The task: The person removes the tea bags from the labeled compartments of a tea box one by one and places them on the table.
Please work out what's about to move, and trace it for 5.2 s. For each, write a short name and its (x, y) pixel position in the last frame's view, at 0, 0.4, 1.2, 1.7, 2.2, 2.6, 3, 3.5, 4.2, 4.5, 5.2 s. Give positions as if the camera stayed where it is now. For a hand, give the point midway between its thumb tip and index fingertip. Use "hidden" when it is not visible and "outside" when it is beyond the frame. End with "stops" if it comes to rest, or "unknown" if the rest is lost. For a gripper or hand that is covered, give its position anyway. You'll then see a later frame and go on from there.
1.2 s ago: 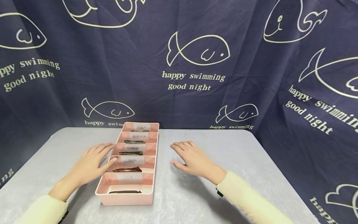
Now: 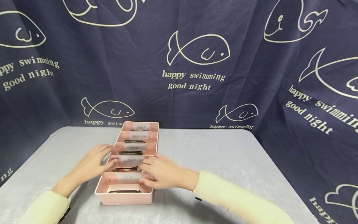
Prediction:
white and black tea bag: (125, 191) (125, 191) (125, 191) (125, 191) (124, 191) (127, 189) (127, 188) (129, 182) (145, 151) (162, 139) (177, 137)
right hand: (144, 176) (139, 182) (137, 191) (136, 195) (137, 194) (139, 188) (140, 186) (141, 176) (158, 146) (175, 135) (188, 133)

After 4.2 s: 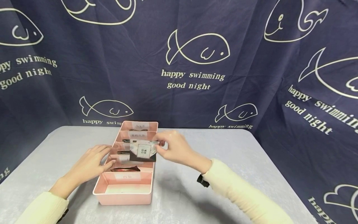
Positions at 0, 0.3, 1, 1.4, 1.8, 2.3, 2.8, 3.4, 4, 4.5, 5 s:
white and black tea bag: (143, 151) (161, 139) (176, 137) (175, 140) stops
right hand: (157, 146) (174, 135) (187, 133) (186, 135) (186, 135) (184, 134) (184, 134) (180, 135) (167, 144) (154, 155) (143, 162)

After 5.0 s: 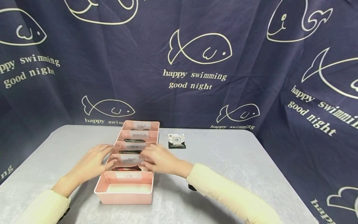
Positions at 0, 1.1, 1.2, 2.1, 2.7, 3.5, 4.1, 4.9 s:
red and black tea bag: (128, 168) (127, 167) (127, 167) (129, 164) (133, 152) (162, 139) (183, 138) (198, 142)
right hand: (144, 162) (139, 167) (139, 167) (140, 160) (146, 148) (174, 134) (194, 133) (209, 138)

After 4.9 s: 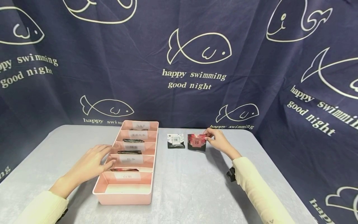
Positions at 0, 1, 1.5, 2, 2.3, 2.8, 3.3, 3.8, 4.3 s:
right hand: (208, 138) (207, 134) (204, 136) (195, 136) (188, 139) (175, 146) (160, 154) (149, 163) (141, 167)

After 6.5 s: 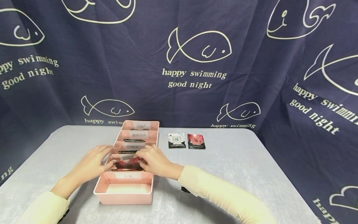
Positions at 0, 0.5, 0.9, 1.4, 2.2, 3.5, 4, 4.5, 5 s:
red and black tea bag: (128, 164) (133, 158) (139, 147) (160, 141) (196, 138) (217, 141) (216, 140) (214, 141) (213, 142)
right hand: (140, 161) (144, 152) (152, 141) (172, 136) (208, 135) (229, 137) (227, 135) (225, 136) (224, 134)

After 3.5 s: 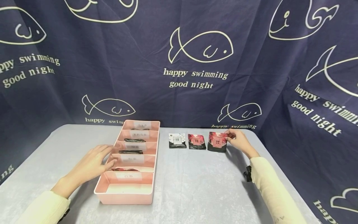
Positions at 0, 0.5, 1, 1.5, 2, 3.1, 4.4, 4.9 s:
right hand: (229, 138) (228, 136) (226, 136) (225, 134) (216, 135) (183, 147) (147, 162) (139, 165)

